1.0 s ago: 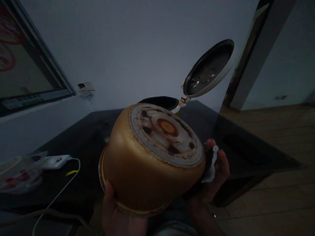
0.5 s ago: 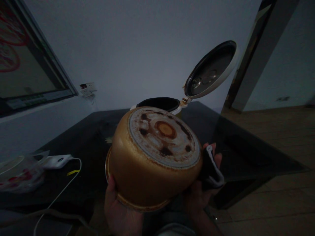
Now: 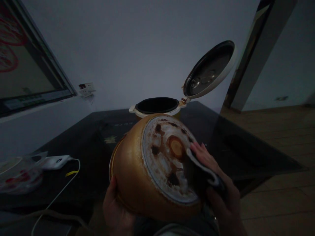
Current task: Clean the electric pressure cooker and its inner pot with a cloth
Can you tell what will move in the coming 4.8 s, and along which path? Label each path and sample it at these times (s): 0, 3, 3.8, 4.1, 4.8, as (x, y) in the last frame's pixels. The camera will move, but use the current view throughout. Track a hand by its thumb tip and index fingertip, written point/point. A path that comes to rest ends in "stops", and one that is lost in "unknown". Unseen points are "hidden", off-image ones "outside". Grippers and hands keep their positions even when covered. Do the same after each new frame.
gold inner pot: (155, 167) (149, 168) (146, 164) stops
black and white cloth: (202, 176) (184, 188) (185, 184) (186, 186) (190, 176)
left hand: (122, 179)/(120, 165) (107, 180)/(111, 170) (107, 180)/(105, 164) (108, 178)/(106, 164) (109, 178)/(105, 165)
right hand: (203, 184)/(197, 154) (181, 204)/(175, 169) (174, 218)/(175, 167) (184, 202)/(182, 179) (199, 186)/(191, 162)

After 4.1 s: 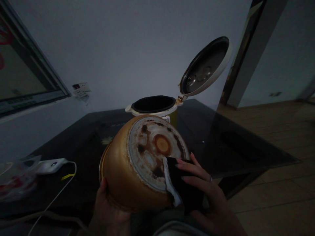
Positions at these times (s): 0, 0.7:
black and white cloth: (181, 185) (185, 174)
right hand: (180, 201)/(176, 178) (194, 184)/(185, 160)

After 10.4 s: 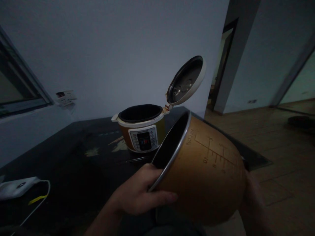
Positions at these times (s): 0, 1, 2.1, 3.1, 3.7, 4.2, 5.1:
gold inner pot: (199, 168) (196, 141) (198, 145) (199, 145) (201, 145) (203, 145) (206, 143)
black and white cloth: hidden (228, 148) (225, 158) (226, 159) (226, 159) (230, 158) (197, 171)
left hand: (175, 199)/(171, 197) (194, 155)/(195, 154) (193, 159)/(196, 159) (193, 159)/(192, 155) (194, 160)/(193, 156) (196, 160)/(196, 156) (184, 167)/(187, 151)
right hand: (246, 162)/(238, 155) (216, 150)/(220, 146) (215, 157)/(218, 152) (216, 160)/(219, 153) (215, 160)/(219, 153) (218, 159)/(221, 153) (199, 164)/(194, 162)

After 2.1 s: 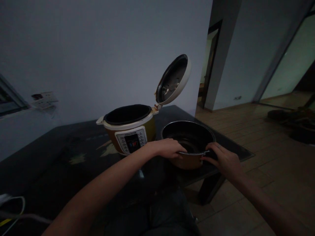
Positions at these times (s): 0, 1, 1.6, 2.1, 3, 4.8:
gold inner pot: (188, 143) (189, 143) (191, 143) (193, 143) (196, 141) (196, 141)
black and white cloth: (211, 155) (212, 156) (212, 156) (215, 155) (181, 172) (116, 147)
left hand: (181, 159)/(184, 158) (181, 159)/(180, 154) (181, 160)/(181, 155) (184, 159)/(184, 155) (167, 170)/(173, 152) unknown
right hand: (201, 155)/(205, 150) (202, 157)/(205, 150) (201, 158)/(205, 151) (204, 157)/(207, 150) (183, 165)/(179, 163) (105, 165)/(101, 151)

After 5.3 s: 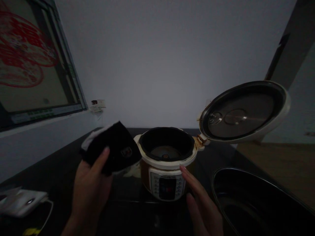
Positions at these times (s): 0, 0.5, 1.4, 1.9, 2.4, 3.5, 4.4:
black and white cloth: (111, 148) (176, 155) (170, 159) (179, 159) (164, 161) hidden (164, 160)
left hand: (115, 145)/(122, 139) (173, 161)/(174, 166) (186, 152)/(186, 161) (181, 158)/(181, 169) (173, 169)/(171, 179) (152, 154)/(153, 153) (173, 161)/(168, 172)
right hand: (187, 196)/(181, 175) (185, 183)/(181, 165) (176, 182)/(175, 165) stops

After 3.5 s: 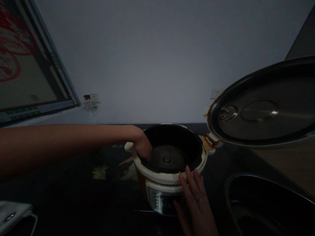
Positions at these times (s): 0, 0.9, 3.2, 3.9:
black and white cloth: hidden (164, 168) (150, 139) (164, 131)
left hand: (150, 159)/(152, 158) (176, 170)/(170, 184) (147, 146)/(150, 150) (157, 139)/(162, 146)

